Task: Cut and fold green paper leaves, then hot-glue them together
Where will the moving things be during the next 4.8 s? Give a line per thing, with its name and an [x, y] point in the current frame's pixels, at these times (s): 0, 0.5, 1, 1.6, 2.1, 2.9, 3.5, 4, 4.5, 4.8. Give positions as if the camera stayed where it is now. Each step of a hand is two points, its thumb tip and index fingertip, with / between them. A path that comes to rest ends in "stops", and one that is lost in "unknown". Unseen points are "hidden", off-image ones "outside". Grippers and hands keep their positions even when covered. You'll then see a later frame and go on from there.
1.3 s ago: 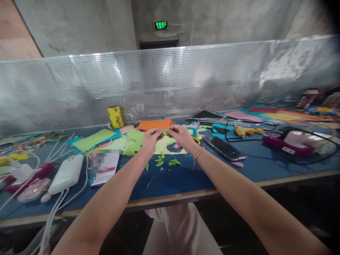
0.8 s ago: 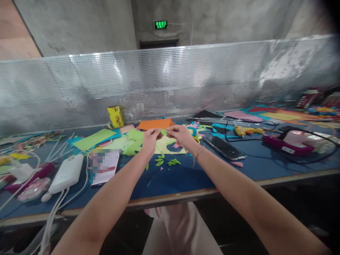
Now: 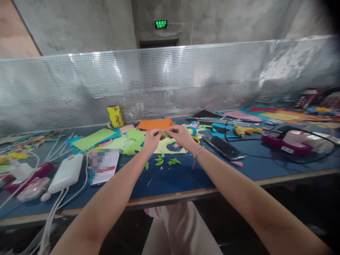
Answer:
small green paper piece: [164, 134] [158, 129] [165, 133] [166, 133] [165, 131] [167, 133] [165, 131] stops
left hand: [165, 130]/[165, 134] [156, 125]/[156, 131] [164, 129]/[163, 133] [167, 131]/[165, 134] [165, 134]/[162, 133] [167, 131]/[165, 132] [164, 130]/[162, 130] [164, 130]/[162, 131] [165, 133]/[162, 130] [164, 133]/[162, 129]
right hand: [166, 132]/[167, 135] [173, 126]/[174, 129] [165, 135]/[160, 131] [169, 133]/[165, 136] [167, 132]/[168, 131] [167, 130]/[167, 132] [167, 133]/[167, 129] [168, 130]/[169, 128] [168, 131]/[167, 128] [167, 132]/[168, 130]

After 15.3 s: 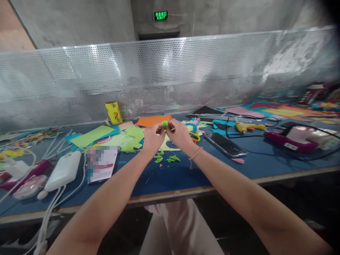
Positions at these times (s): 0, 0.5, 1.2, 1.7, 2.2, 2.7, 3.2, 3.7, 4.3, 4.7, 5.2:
right hand: [168, 128]/[170, 130] [168, 128]/[166, 130] [168, 129]/[165, 130] [169, 128]/[164, 129] [169, 128]/[165, 129] [169, 129]/[164, 131] [169, 129]/[164, 127] [169, 129]/[168, 128] [168, 126]/[168, 126] [168, 129]/[167, 120] [167, 129]/[163, 123]

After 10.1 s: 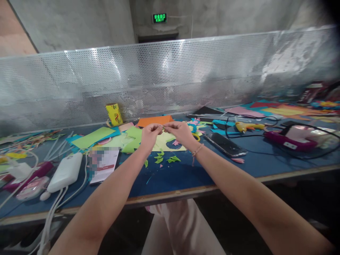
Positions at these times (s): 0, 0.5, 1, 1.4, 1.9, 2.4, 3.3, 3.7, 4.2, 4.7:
right hand: [164, 128]/[163, 126] [165, 128]/[164, 126] [166, 126]/[168, 133] [164, 129]/[167, 133] [165, 130]/[167, 133] [166, 127]/[169, 135] [167, 129]/[163, 127] [168, 127]/[165, 127] [168, 126]/[166, 128] [168, 126]/[168, 126]

